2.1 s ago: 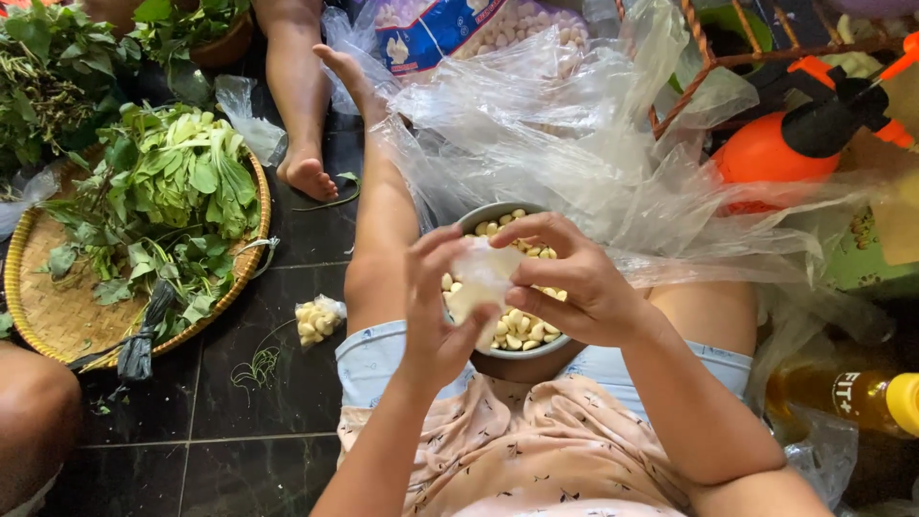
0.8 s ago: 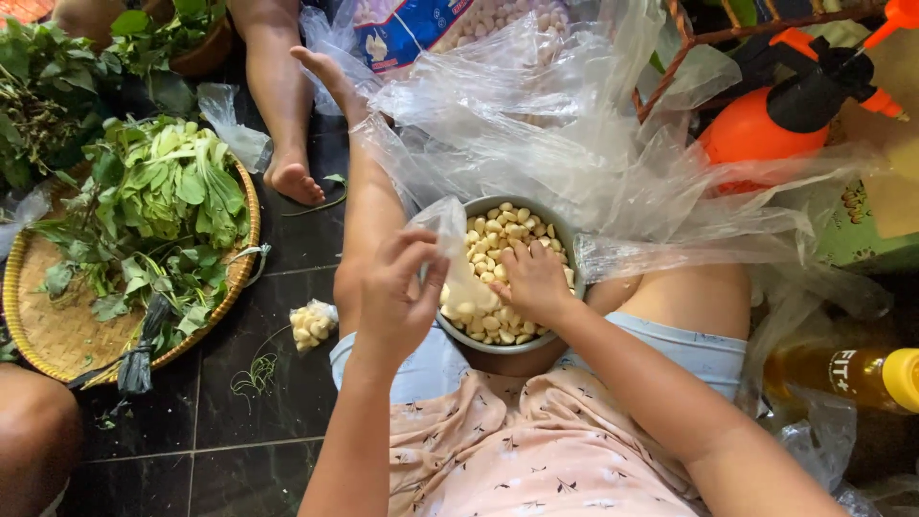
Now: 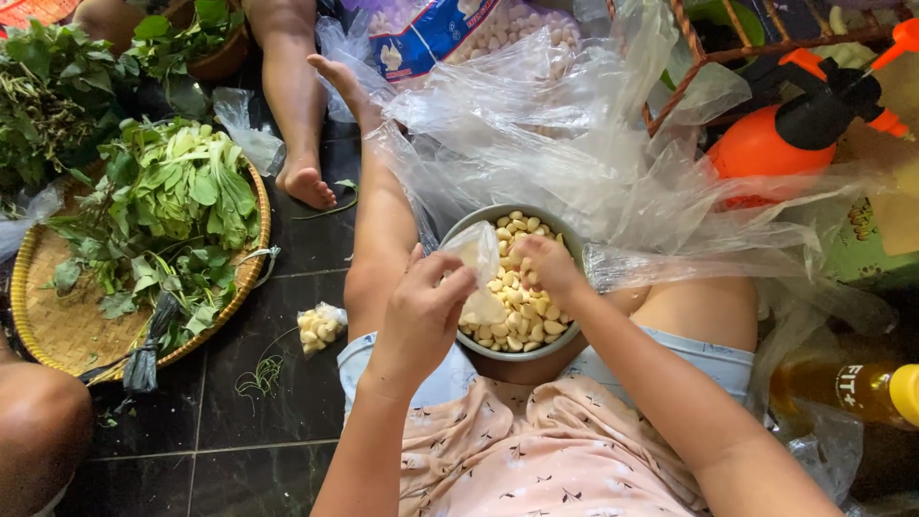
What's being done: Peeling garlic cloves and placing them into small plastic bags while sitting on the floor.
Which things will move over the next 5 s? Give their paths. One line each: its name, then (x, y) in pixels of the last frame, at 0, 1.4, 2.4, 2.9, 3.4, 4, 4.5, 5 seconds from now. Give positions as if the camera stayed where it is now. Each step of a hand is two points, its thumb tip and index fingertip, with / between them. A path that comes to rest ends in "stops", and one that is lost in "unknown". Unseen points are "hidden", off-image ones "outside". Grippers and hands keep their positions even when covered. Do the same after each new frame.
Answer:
small clear plastic bag: (478, 273) (496, 278) (474, 305) (495, 404) (516, 355) (453, 326) (499, 369) (486, 352)
handful of peeled garlic cloves: (527, 269) (503, 215) hidden hidden hidden hidden hidden hidden
left hand: (471, 282)/(473, 284) (506, 296)/(509, 303) (510, 329)/(500, 285) (495, 391)/(496, 411) (460, 363)/(490, 387) (463, 357)/(476, 360) (467, 379)/(488, 370) (468, 365)/(477, 347)
right hand: (520, 246)/(515, 251) (508, 180)/(490, 200) (468, 296)/(488, 292) (533, 323)/(511, 294) (490, 394)/(506, 392) (517, 369)/(522, 361) (489, 342)/(489, 334) (475, 362)/(471, 343)

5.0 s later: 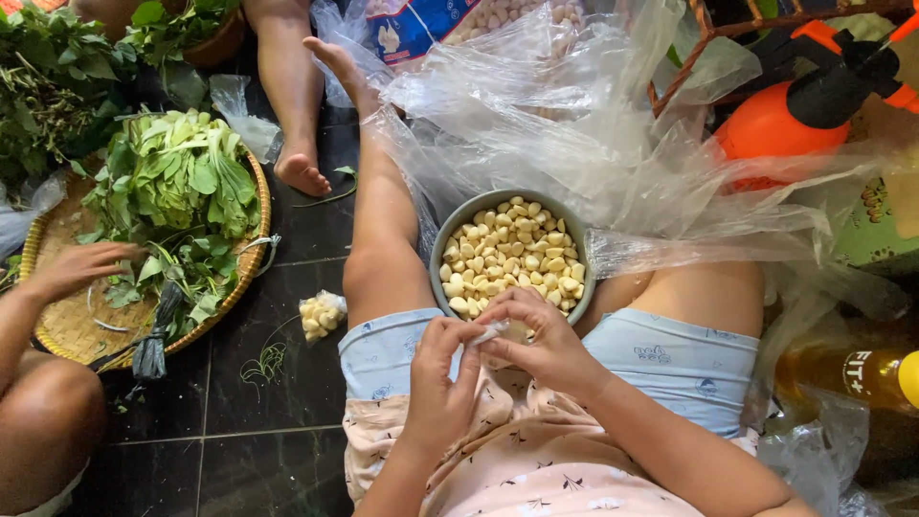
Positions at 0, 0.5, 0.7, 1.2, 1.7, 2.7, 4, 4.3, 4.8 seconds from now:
small clear plastic bag: (495, 339) (499, 337) (490, 338) (360, 327) (268, 336) stops
small clear plastic bag: hidden hidden hidden hidden (615, 239) (477, 278) (482, 325) (500, 337) (461, 339)
left hand: (478, 352)/(487, 334) (488, 344)/(479, 325) (482, 345)/(476, 338) (326, 331)/(325, 331) (321, 317)/(309, 302) (515, 349)/(513, 344) (480, 323)/(473, 317) (501, 361)/(499, 348) (470, 378)/(476, 360)
right hand: (485, 349)/(481, 330) (496, 334)/(477, 314) (493, 338)/(492, 328) (574, 268)/(598, 236) (623, 242)/(621, 243) (516, 311)/(540, 317) (498, 337)/(496, 331) (512, 343)/(503, 334) (485, 300)/(474, 287)

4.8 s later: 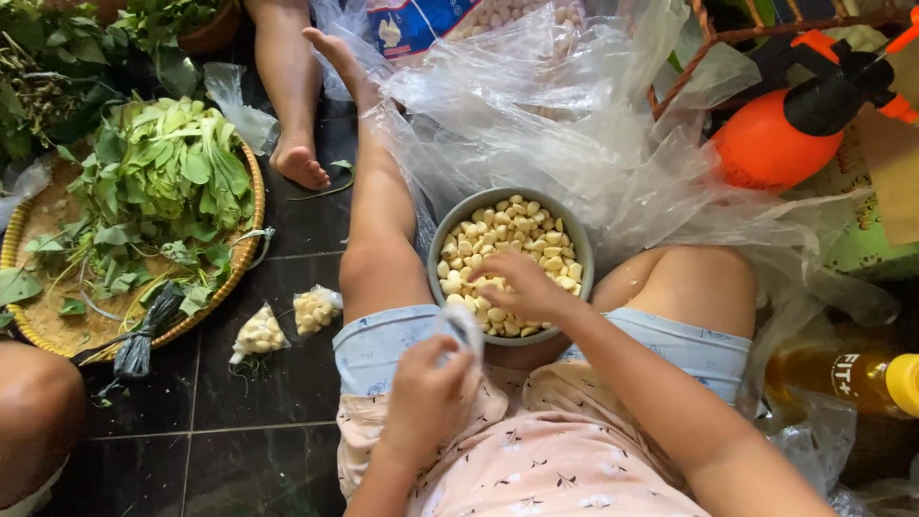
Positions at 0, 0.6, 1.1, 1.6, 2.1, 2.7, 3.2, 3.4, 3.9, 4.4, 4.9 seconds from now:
small clear plastic bag: (459, 333) (440, 287) (472, 274) (472, 281) (441, 263) (448, 261) (455, 261) (467, 266) (481, 265) (496, 273) (487, 281)
handful of peeled garlic cloves: hidden hidden hidden hidden hidden hidden hidden hidden (543, 268) (550, 255) (494, 245)
left hand: (468, 373)/(474, 355) (444, 320)/(449, 315) (486, 309)/(486, 310) (482, 309)/(485, 311) (449, 287)/(454, 281) (457, 289)/(460, 281) (463, 289)/(467, 281) (475, 293)/(479, 287) (489, 290)/(488, 285) (495, 294)/(495, 284) (499, 297)/(497, 287)
right hand: (483, 295)/(472, 282) (476, 296)/(465, 281) (481, 298)/(476, 283) (485, 295)/(485, 281) (470, 311)/(462, 283) (480, 305)/(471, 275) (491, 300)/(491, 273) (495, 302)/(493, 275) (533, 228)/(515, 230) (560, 219)/(551, 228) (499, 218)/(491, 223)

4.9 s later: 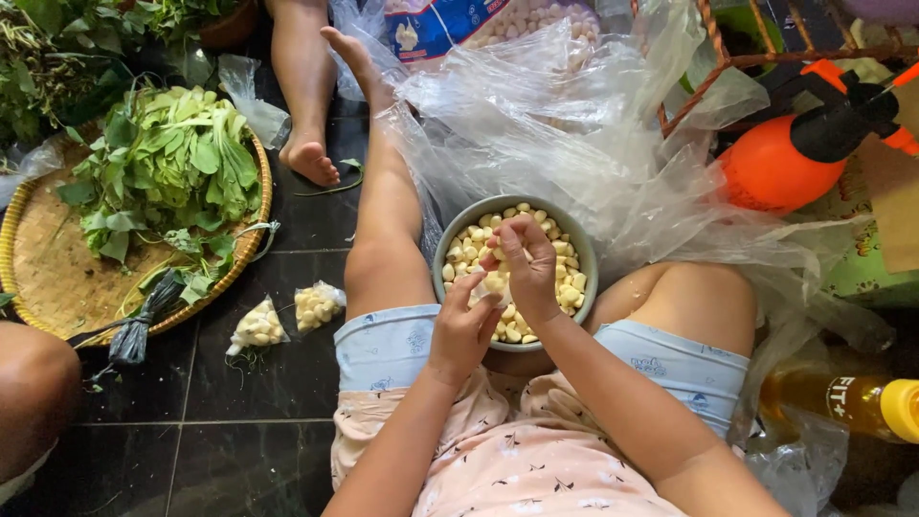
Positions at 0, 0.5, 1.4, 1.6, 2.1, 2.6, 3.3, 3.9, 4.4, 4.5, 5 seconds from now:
small clear plastic bag: (491, 289) (500, 286) (487, 281) (489, 286) (480, 281) (495, 266) (512, 265) (508, 274) (509, 275) (507, 276) (522, 261)
handful of peeled garlic cloves: hidden hidden hidden hidden hidden hidden (549, 236) (514, 262) hidden hidden hidden
left hand: (502, 305)/(500, 295) (507, 308)/(503, 309) (496, 310)/(501, 305) (496, 311)/(497, 307) (485, 302)/(486, 301) (497, 292)/(498, 296) (521, 291)/(518, 293) (515, 295)/(517, 296) (514, 296)/(516, 297) (514, 297)/(514, 298) (524, 280)/(521, 279)
right hand: (508, 227)/(500, 232) (513, 235)/(506, 252) (481, 281)/(477, 236) (504, 251)/(489, 217) (483, 248)/(500, 225) (513, 249)/(514, 239) (560, 188)/(547, 203) (522, 219)/(491, 239) (538, 231)/(532, 225) (524, 252)/(524, 250) (544, 230)/(541, 216)

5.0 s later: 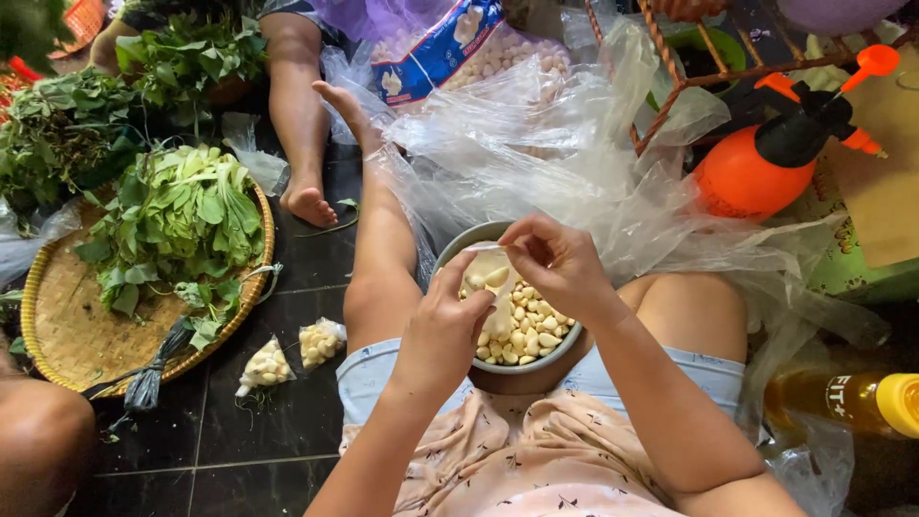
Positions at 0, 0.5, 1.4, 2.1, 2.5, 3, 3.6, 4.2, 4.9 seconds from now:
small clear plastic bag: (490, 286) (493, 296) (517, 413) (499, 361) (436, 354) (490, 389) (496, 413) (487, 399) (488, 398)
left hand: (493, 304)/(489, 303) (469, 277)/(481, 277) (520, 405)/(526, 412) (473, 383)/(497, 401) (464, 379)/(482, 392) (486, 397)/(486, 387) (497, 408)/(495, 407) (486, 395)/(484, 363) (484, 391)/(483, 382)
right hand: (508, 255)/(503, 242) (515, 260)/(494, 249) (550, 318)/(571, 303) (487, 416)/(506, 408) (526, 411)/(513, 399) (504, 393)/(507, 387) (493, 385)/(492, 390) (492, 386)/(486, 382) (497, 373)/(486, 374)

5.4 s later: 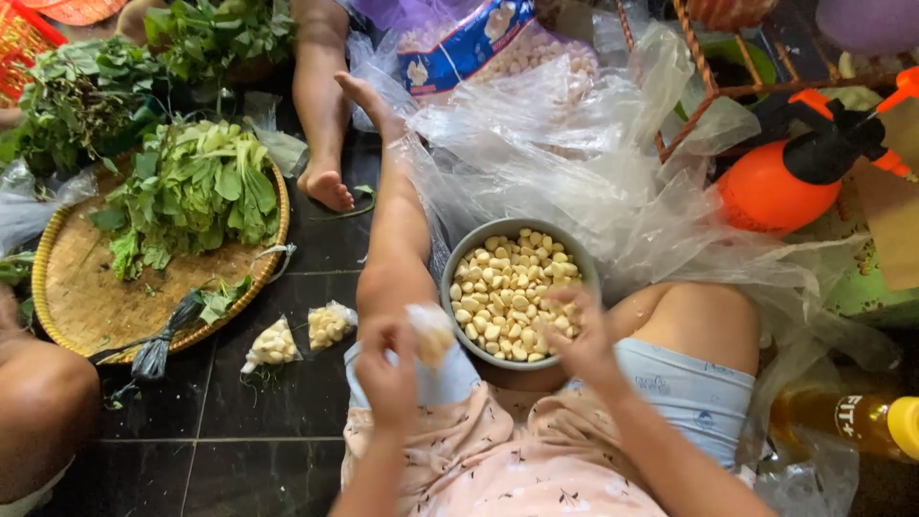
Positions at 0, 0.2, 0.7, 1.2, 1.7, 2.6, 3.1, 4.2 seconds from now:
small clear plastic bag: (428, 335) (342, 296) (307, 283) (316, 287) stops
small clear plastic bag: hidden hidden hidden (532, 300) (530, 302) (492, 329) (526, 341) (508, 338)
left hand: (404, 332)/(404, 331) (320, 290)/(321, 294) (350, 293)/(334, 288) (520, 353)/(516, 346) (511, 359)/(502, 352) (526, 373)/(514, 364) (534, 380)/(526, 362) (510, 374)/(522, 351)
right hand: (540, 328)/(551, 306) (610, 267)/(658, 238) (647, 258)/(680, 233) (509, 345)/(523, 333) (517, 337)/(531, 336) (522, 336)/(527, 332) (533, 338)/(539, 336) (515, 360)/(518, 352)

